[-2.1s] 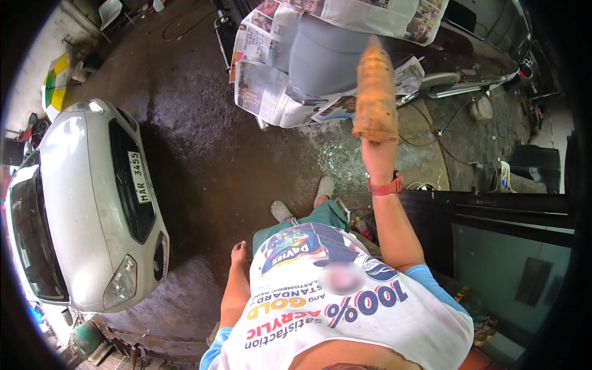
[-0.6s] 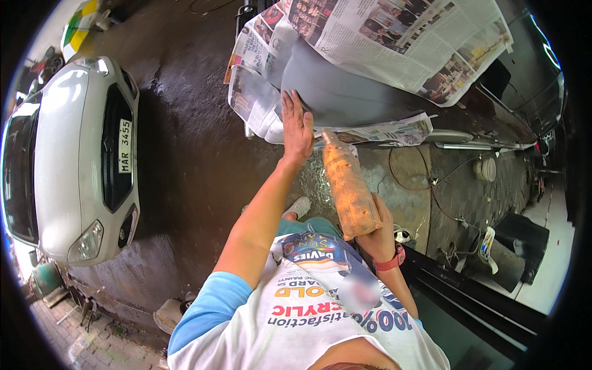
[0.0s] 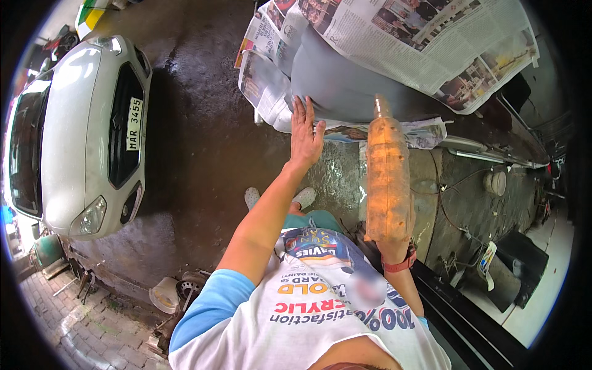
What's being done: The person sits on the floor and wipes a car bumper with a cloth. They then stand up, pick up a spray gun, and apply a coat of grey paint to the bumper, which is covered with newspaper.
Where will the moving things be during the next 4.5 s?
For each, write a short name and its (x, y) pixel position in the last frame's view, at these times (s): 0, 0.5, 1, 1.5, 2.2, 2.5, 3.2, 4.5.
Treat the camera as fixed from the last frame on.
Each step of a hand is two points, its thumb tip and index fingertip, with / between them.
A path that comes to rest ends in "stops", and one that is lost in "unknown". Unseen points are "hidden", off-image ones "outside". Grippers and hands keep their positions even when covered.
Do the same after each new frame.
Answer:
orange heat gun: (388, 176) (321, 169) (272, 151) (261, 114) (251, 121) (323, 138) (392, 171) (298, 165)
left hand: (324, 120)/(305, 95) (313, 138)/(302, 114) (201, 190)/(197, 189) (200, 180)/(200, 180) (197, 182)/(196, 182) (202, 176)/(201, 176) stops
right hand: (369, 210)/(389, 190) (306, 207)/(335, 184) (274, 180)/(287, 161) (255, 155)/(269, 133) (251, 156)/(268, 137) (296, 166)/(307, 154) (372, 188)/(373, 182) (295, 188)/(311, 177)

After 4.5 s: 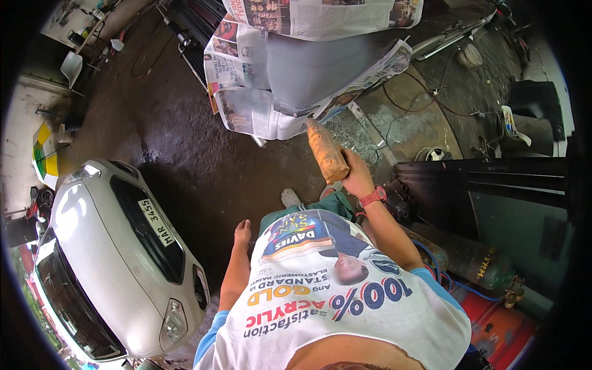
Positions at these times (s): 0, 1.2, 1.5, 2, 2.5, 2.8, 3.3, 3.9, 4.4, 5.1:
orange heat gun: (326, 152) (288, 145) (285, 153) (287, 132) (290, 149) (360, 120) (366, 123) (342, 141) (381, 121) (319, 148)
right hand: (336, 170)/(342, 153) (311, 173)/(311, 149) (309, 177)/(306, 156) (308, 166)/(309, 142) (314, 176)/(312, 143) (340, 160)/(353, 140) (364, 155)/(367, 144) (342, 172)/(348, 150) (367, 147)/(376, 137) (325, 176)/(333, 150)

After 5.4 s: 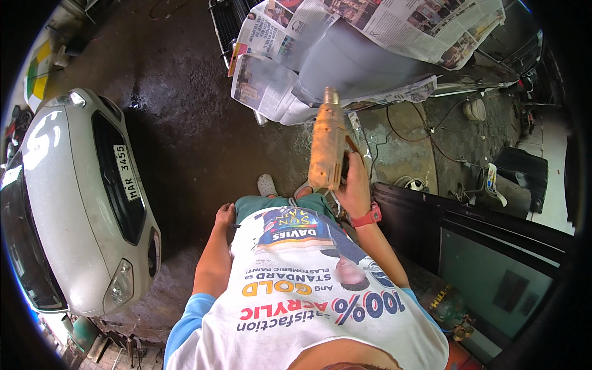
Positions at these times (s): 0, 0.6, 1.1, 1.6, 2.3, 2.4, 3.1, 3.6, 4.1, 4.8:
orange heat gun: (327, 143) (321, 128) (304, 121) (303, 151) (326, 159) (332, 155) (363, 140) (403, 139) (344, 113) (421, 141)
right hand: (331, 175)/(344, 153) (329, 163)/(338, 141) (318, 153)/(325, 131) (321, 176)/(325, 154) (334, 183)/(344, 164) (337, 182)/(347, 164) (360, 167)/(368, 155) (382, 160)/(389, 152) (336, 146)/(340, 132) (396, 158)/(400, 154)

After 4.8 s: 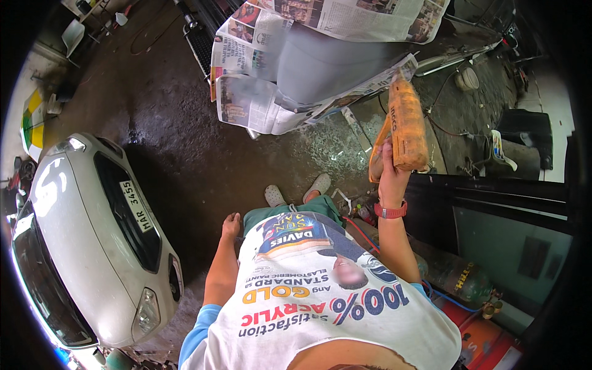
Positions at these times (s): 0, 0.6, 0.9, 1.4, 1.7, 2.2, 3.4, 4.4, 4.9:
orange heat gun: (406, 124) (380, 109) (410, 117) (282, 118) (278, 149) (315, 134) (362, 152) (397, 124) (404, 113)
left hand: (238, 213)/(235, 214) (238, 211)/(235, 212) (240, 215)/(237, 216) (239, 210)/(236, 211) (239, 218)/(236, 219) (237, 210)/(235, 211) (283, 79)/(270, 74) (301, 85)/(282, 81) (289, 92)/(284, 92)
right hand: (384, 147)/(388, 141) (371, 145)/(379, 132) (386, 145)/(398, 134) (304, 151)/(308, 121) (299, 168)/(299, 148) (330, 170)/(333, 145) (369, 177)/(376, 154) (405, 146)/(407, 130) (402, 141)/(406, 127)

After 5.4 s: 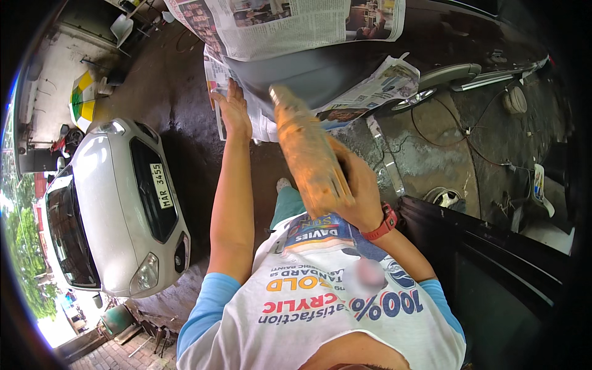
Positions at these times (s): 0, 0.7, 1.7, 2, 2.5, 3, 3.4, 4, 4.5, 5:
orange heat gun: (310, 155) (241, 157) (230, 145) (246, 173) (273, 152) (304, 159) (276, 165) (320, 144) (329, 135) (234, 142)
left hand: (210, 93)/(232, 79) (245, 173)/(245, 177) (221, 178)/(222, 178) (221, 196)/(219, 195) (221, 190)/(221, 190) (218, 197)/(217, 195) (220, 193)/(219, 191) (221, 196)/(220, 196) (225, 192)/(225, 192) (228, 199)/(227, 199)
right hand: (319, 185)/(330, 156) (257, 190)/(258, 163) (236, 178)/(240, 156) (255, 195)/(263, 178) (265, 183)/(279, 167) (298, 183)/(310, 168) (272, 187)/(278, 172) (294, 171)/(305, 159) (302, 164)/(320, 153) (245, 171)/(249, 148)

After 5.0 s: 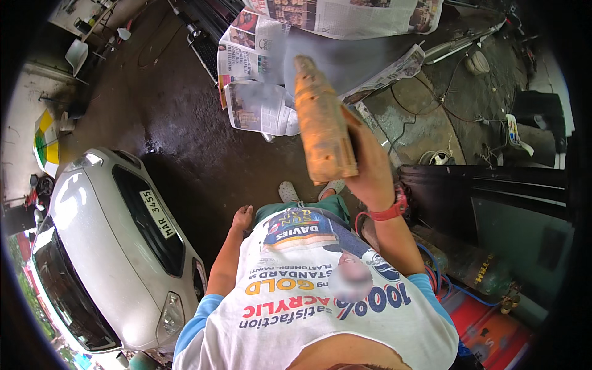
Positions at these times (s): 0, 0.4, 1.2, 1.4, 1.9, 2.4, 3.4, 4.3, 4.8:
orange heat gun: (322, 125) (311, 133) (311, 139) (310, 136) (332, 149) (318, 172) (368, 134) (376, 130) (333, 143)
left hand: (252, 206)/(248, 207) (253, 210)/(250, 210) (253, 206)/(250, 206) (253, 208)/(250, 209) (249, 205)/(246, 206) (247, 203)/(241, 203) (244, 199)/(239, 198) (243, 202)/(239, 202) (246, 202)/(242, 202)
right hand: (338, 155)/(347, 128) (330, 163)/(335, 136) (320, 175)/(332, 145) (317, 175)/(328, 146) (335, 177)/(347, 151) (328, 189)/(334, 166) (361, 156)/(380, 136) (365, 153)/(381, 137) (335, 170)/(347, 148)

